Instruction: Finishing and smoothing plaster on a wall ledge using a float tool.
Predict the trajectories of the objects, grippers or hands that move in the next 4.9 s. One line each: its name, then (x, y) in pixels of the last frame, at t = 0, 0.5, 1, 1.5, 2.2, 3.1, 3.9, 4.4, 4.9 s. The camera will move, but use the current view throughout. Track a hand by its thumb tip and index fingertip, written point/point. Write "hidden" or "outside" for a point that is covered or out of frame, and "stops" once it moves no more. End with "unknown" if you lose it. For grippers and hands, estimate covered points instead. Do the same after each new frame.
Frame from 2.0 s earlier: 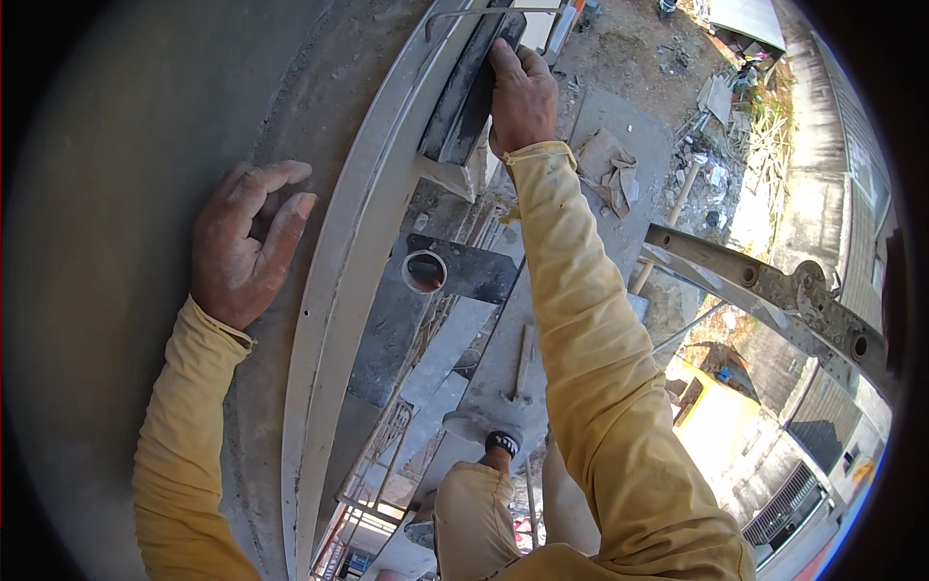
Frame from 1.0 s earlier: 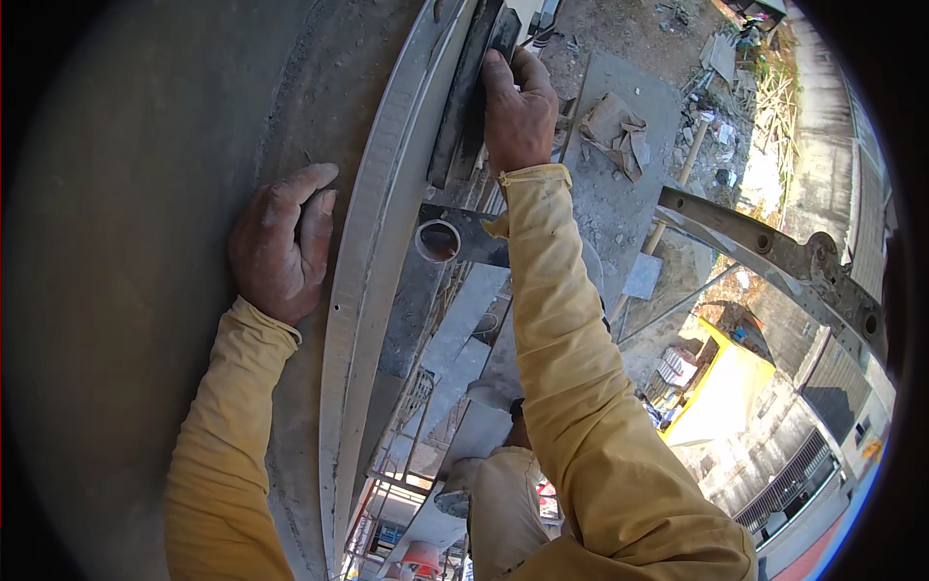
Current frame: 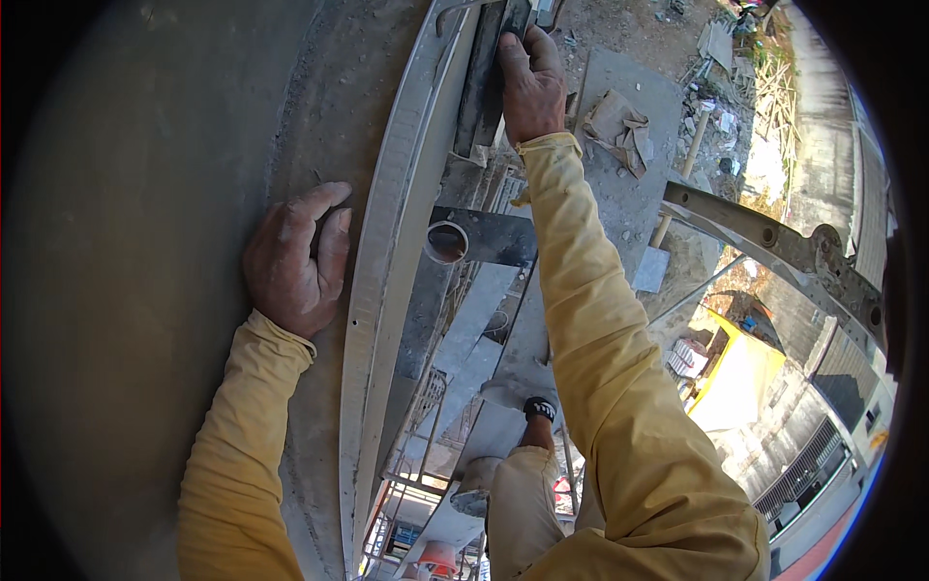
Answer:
black rectangular plastering float: (489, 73) (389, 396) (466, 150) (436, 213) (443, 186) (442, 224) (377, 399) (413, 260) (476, 202)
left hand: (339, 213)/(339, 187) (330, 214)/(334, 191) (326, 219)/(328, 193) (330, 219)/(330, 197) (330, 212)/(327, 189) (343, 211)/(342, 188) (326, 218)/(327, 196) (321, 215)/(317, 194) (317, 220)/(317, 201)
right hand: (502, 39)/(502, 28) (391, 411)/(405, 376) (467, 132)/(500, 121) (455, 178)/(464, 177) (449, 187)/(456, 156) (450, 232)/(453, 195) (385, 423)/(394, 379) (415, 279)/(446, 249) (514, 175)/(487, 166)

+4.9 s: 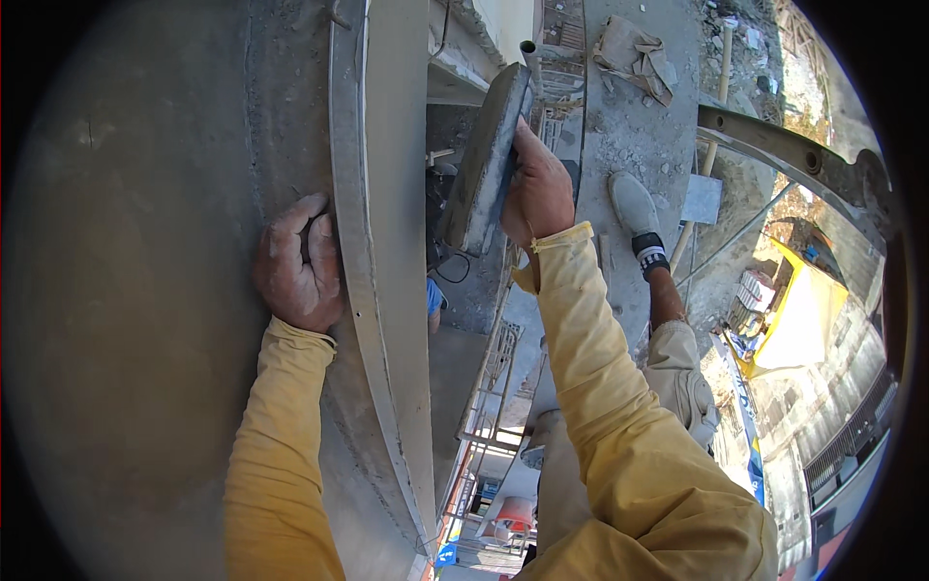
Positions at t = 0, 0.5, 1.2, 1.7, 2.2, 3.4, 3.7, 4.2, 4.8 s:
black rectangular plastering float: (486, 160) (492, 236) (351, 378) (438, 310) (472, 126) (462, 61) (431, 75) (446, 54) (437, 182)
left hand: (320, 219)/(315, 202) (326, 213)/(321, 195) (343, 209)/(333, 191) (337, 208)/(328, 192) (335, 209)/(329, 194) (325, 222)/(321, 207) (329, 222)/(323, 207) (334, 221)/(328, 205) (331, 201)/(322, 187)
right hand: (519, 125)/(492, 120) (503, 221)/(498, 203) (360, 400)/(380, 344) (434, 332)/(463, 298) (480, 88)/(502, 85) (468, 48)/(497, 36) (441, 28)/(448, 50) (462, 7)/(471, 27) (448, 136)/(447, 146)

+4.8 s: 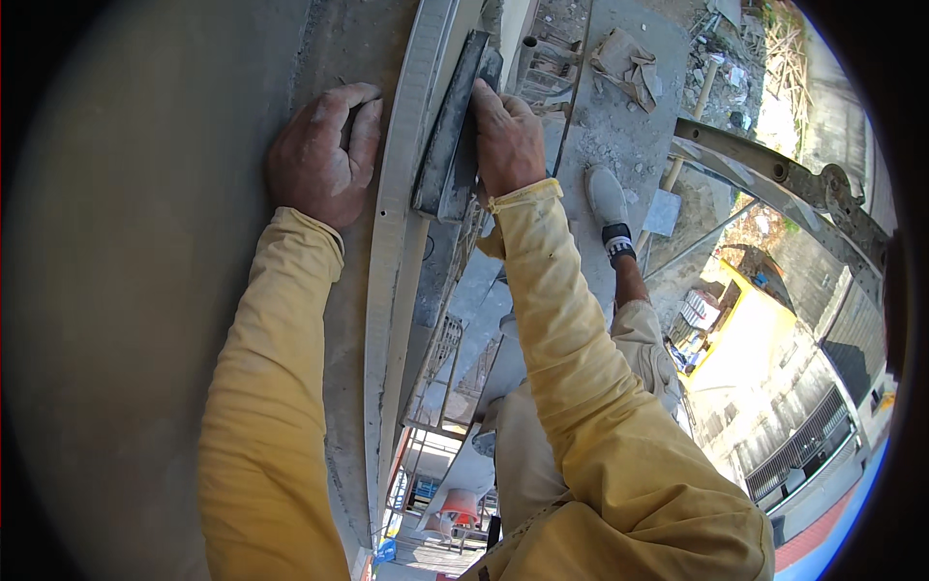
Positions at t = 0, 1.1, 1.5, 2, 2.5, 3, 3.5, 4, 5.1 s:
black rectangular plastering float: (456, 128) (507, 34) (415, 370) (429, 309) (546, 25) (425, 273) (414, 299) (488, 141) (453, 212)
left hand: (371, 108)/(367, 91) (408, 84)/(404, 69) (397, 93)/(388, 76) (383, 102)/(378, 87) (387, 114)/(381, 97) (378, 113)/(375, 96) (369, 89)/(362, 74) (382, 84)/(365, 69) (387, 97)/(376, 80)
right hand: (480, 86)/(469, 100) (519, 13)/outside (422, 353)/(429, 340) (452, 284)/(438, 282) outside (437, 273)/(437, 251) (414, 320)/(442, 293) (503, 104)/(518, 106) (480, 179)/(460, 160)

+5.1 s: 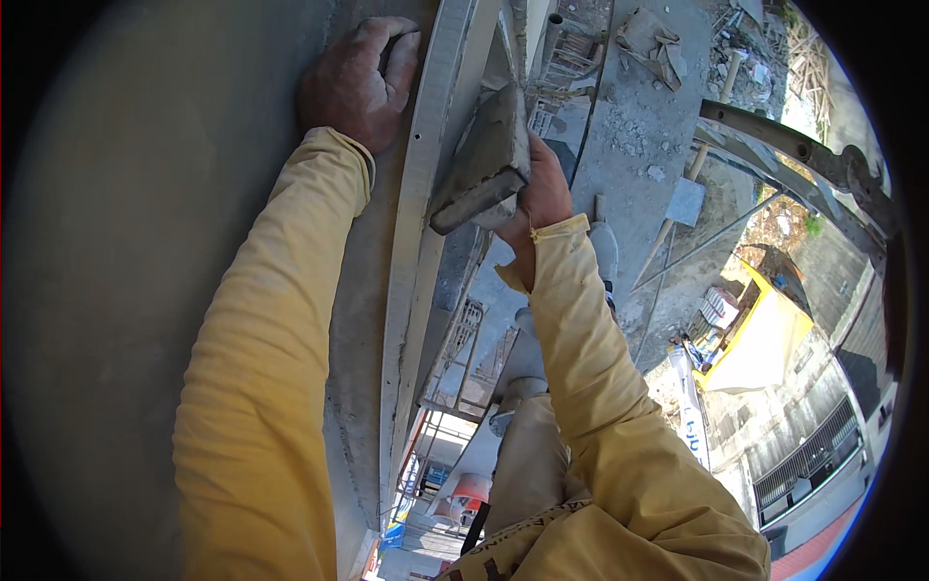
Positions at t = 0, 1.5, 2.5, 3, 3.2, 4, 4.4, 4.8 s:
black rectangular plastering float: (483, 163) (441, 329) (473, 281) (431, 384) (431, 335) (451, 286) (446, 341) (462, 241)
right hand: (511, 129)/(490, 112) (463, 307)/(443, 296) (491, 254)/(482, 242) (457, 355)/(437, 353) (459, 308)/(441, 301) (465, 277)/(468, 258) (446, 345)/(458, 324) (465, 227)/(483, 219)

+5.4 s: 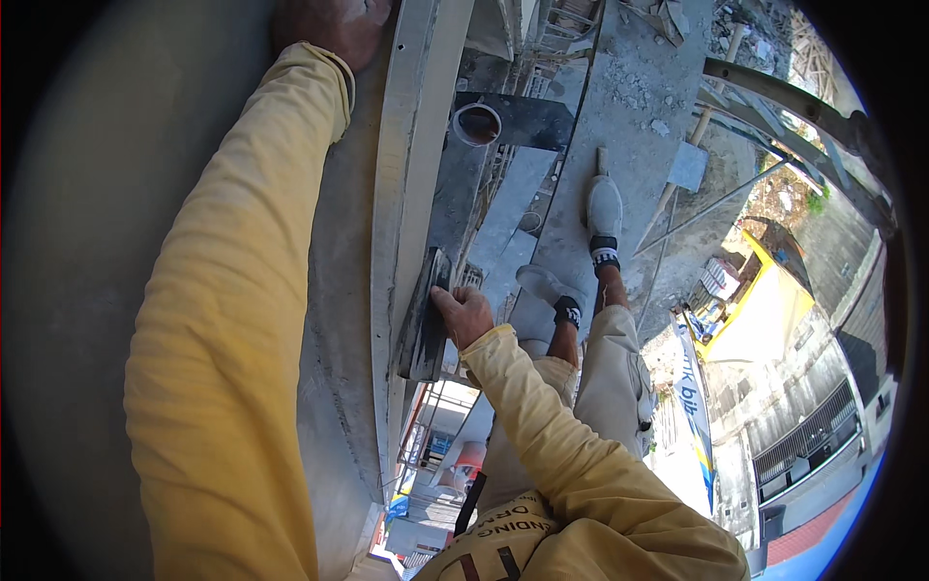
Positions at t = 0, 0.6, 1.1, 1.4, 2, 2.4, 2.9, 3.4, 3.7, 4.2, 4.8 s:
black rectangular plastering float: (425, 315) (472, 147) (499, 185) (427, 270) (423, 344) (491, 153) (476, 251) (431, 378) (464, 251) (468, 422) (426, 296)
left hand: outside outside outside outside (358, 253)/(353, 240) (369, 243)/(365, 229) (362, 243)/(360, 229) (366, 236)/(364, 224) (367, 228)/(365, 213) (374, 231)/(370, 219) (357, 239)/(354, 228)
right hand: (436, 285)/(443, 301) (488, 127)/(475, 104) (533, 154)/(506, 137) (433, 270)/(435, 253) (444, 316)/(416, 315) (494, 144)/(479, 126) (508, 220)/(482, 197) (438, 375)/(434, 347) (462, 257)/(484, 209) (448, 416)/(448, 395) (433, 291)/(434, 271)

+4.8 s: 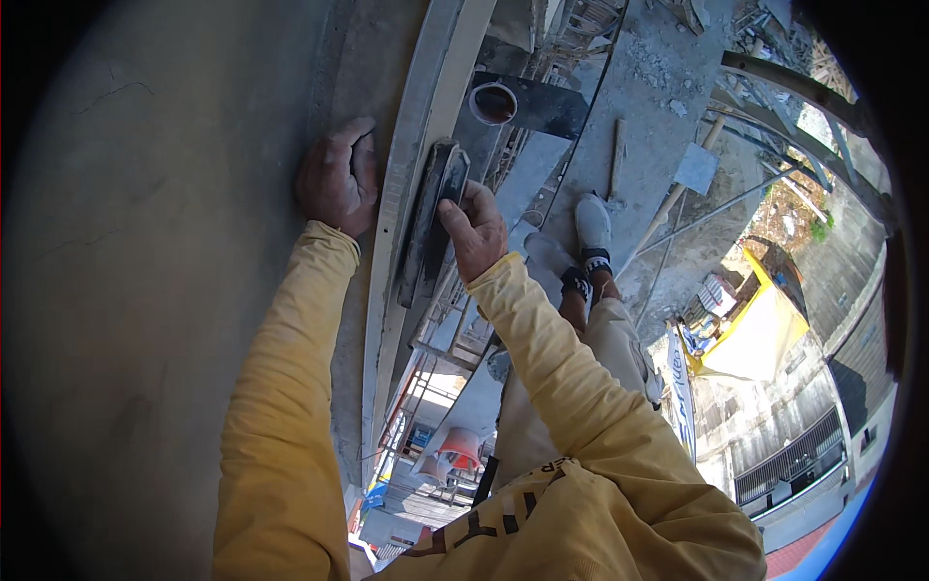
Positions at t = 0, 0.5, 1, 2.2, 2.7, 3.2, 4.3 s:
black rectangular plastering float: (431, 221) (417, 300) (477, 151) (402, 346) (418, 305) (474, 152) (413, 360)
right hand: (440, 212)/(441, 199) (439, 274)/(410, 274) (498, 122)/(477, 105) (407, 345)/(403, 322) (440, 280)/(412, 279) (508, 127)/(485, 113) (429, 347)/(417, 340)

